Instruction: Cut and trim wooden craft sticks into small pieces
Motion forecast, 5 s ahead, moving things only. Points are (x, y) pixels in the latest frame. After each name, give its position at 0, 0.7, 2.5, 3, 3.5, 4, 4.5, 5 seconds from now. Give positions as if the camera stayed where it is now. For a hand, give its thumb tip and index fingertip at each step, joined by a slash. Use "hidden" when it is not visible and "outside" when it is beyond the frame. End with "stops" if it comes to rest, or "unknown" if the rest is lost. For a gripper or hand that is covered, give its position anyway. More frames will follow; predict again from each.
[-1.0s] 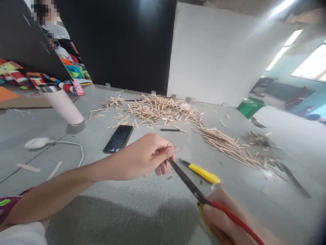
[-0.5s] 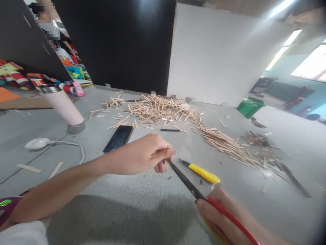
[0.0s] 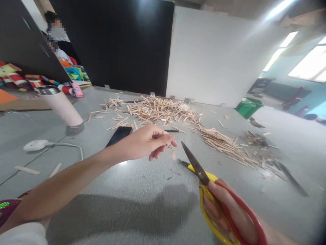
red and yellow handled scissors: (207, 184) (216, 176) (209, 201) (209, 201) (206, 197) (206, 197) (206, 195) (199, 185)
wooden craft stick: (171, 148) (196, 173) (182, 140) (185, 143) (182, 147) (185, 145) (187, 144) (194, 158)
left hand: (177, 137)/(169, 155) (190, 174)/(198, 182) (185, 155)/(180, 149) (182, 158)/(183, 149) (175, 147)/(175, 151) (178, 143)/(175, 149) (181, 148)/(185, 158) (188, 159)/(185, 177)
right hand: (203, 179)/(213, 217) (201, 174)/(208, 202) (212, 206)/(211, 239) (206, 209)/outside (206, 211)/(221, 234) (202, 203)/(217, 225) (201, 198)/(222, 220) (195, 192)/(196, 208)

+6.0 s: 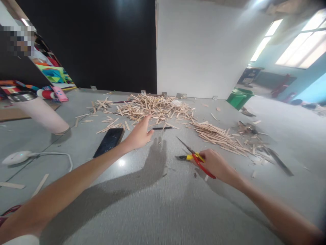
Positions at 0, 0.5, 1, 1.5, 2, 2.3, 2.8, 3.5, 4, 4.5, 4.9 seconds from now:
red and yellow handled scissors: (195, 157) (186, 179) (189, 173) (189, 173) (185, 170) (200, 157) (204, 158) stops
yellow utility knife: (190, 158) (190, 158) (190, 158) (190, 158) (190, 158) (195, 148) (191, 149) stops
black pen: (162, 128) (162, 128) (162, 128) (162, 128) (162, 128) (162, 128) (161, 128) (183, 165) (183, 169) stops
wooden craft stick: hidden hidden hidden hidden (176, 176) (175, 186) (170, 185) (167, 179) stops
left hand: (154, 129)/(154, 114) (151, 143)/(150, 139) (148, 144)/(147, 139) (152, 145)/(150, 148) (156, 188)/(162, 190) (161, 194)/(167, 188) (176, 219)/(176, 196) (172, 209)/(173, 189) (172, 212)/(171, 190) stops
right hand: (190, 160)/(201, 166) (195, 181)/(191, 175) (204, 142)/(203, 136) (204, 141)/(202, 142) (184, 179)/(183, 176) (204, 160)/(205, 161) (170, 133)/(169, 128) (171, 175)/(177, 178) (169, 174)/(180, 182) stops

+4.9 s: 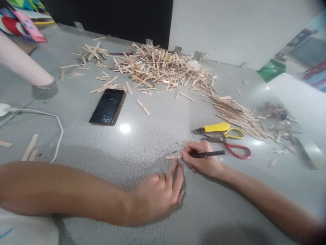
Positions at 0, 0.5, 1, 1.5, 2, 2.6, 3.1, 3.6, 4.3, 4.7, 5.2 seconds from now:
black pen: (208, 154) (207, 154) (206, 154) (218, 151) (208, 154) stops
left hand: (181, 191)/(179, 167) (172, 187)/(179, 167) stops
right hand: (179, 152)/(191, 161) (179, 152)/(192, 161) (179, 153)/(192, 163) (185, 146)/(198, 157) (180, 151)/(192, 161) stops

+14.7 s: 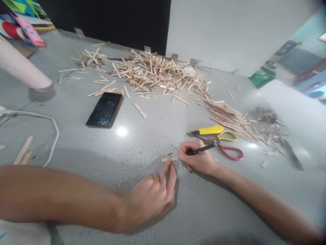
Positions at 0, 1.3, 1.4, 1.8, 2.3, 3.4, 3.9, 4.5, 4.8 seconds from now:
yellow utility knife: (208, 131) (208, 131) (208, 131) (208, 131) (207, 132) (224, 151) (217, 163) (216, 165) (215, 171)
black pen: (200, 150) (200, 149) (200, 149) (205, 146) (168, 121) stops
left hand: (168, 188)/(173, 165) (168, 188)/(173, 165) (168, 189)/(173, 165) (171, 188)/(175, 165) (173, 190)/(178, 165) (176, 189)/(183, 165) (175, 190)/(184, 167) (176, 191)/(185, 165) (183, 203)/(187, 166)
right hand: (177, 152)/(189, 160) (177, 152)/(190, 160) (177, 152)/(189, 160) (182, 139)/(186, 144) (215, 132)/(210, 136) (192, 152)/(192, 154) (183, 154)/(183, 159) (183, 155)/(182, 160) (183, 156)/(183, 164)

